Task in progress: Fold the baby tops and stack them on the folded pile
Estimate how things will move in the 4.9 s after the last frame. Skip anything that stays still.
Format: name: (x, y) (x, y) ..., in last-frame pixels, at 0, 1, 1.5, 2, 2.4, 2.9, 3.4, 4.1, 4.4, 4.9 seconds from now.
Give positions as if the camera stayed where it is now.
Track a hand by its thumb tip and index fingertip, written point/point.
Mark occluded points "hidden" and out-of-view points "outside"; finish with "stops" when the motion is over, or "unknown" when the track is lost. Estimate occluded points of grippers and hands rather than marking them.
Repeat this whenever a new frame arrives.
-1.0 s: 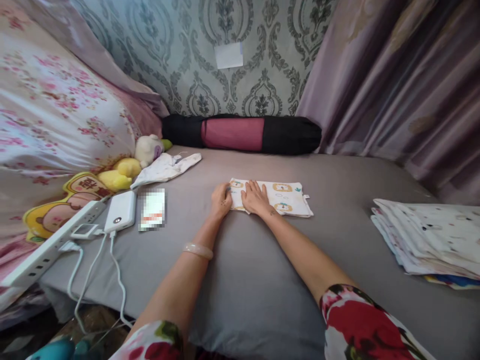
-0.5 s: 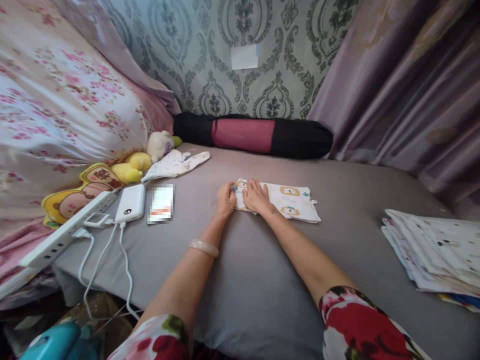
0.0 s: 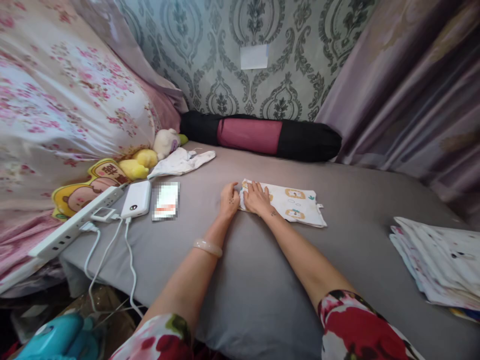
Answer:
left hand: (233, 191)/(238, 184) (239, 189)/(243, 184) (244, 196)/(251, 187) (254, 199)/(255, 190) stops
right hand: (245, 191)/(248, 183) (247, 190)/(248, 181) (251, 193)/(251, 185) (264, 194)/(265, 185) (264, 195)/(265, 187) (278, 196)/(279, 188) (280, 196)/(281, 189) (288, 199)/(287, 192) (296, 198)/(297, 191) (298, 200)/(300, 193)

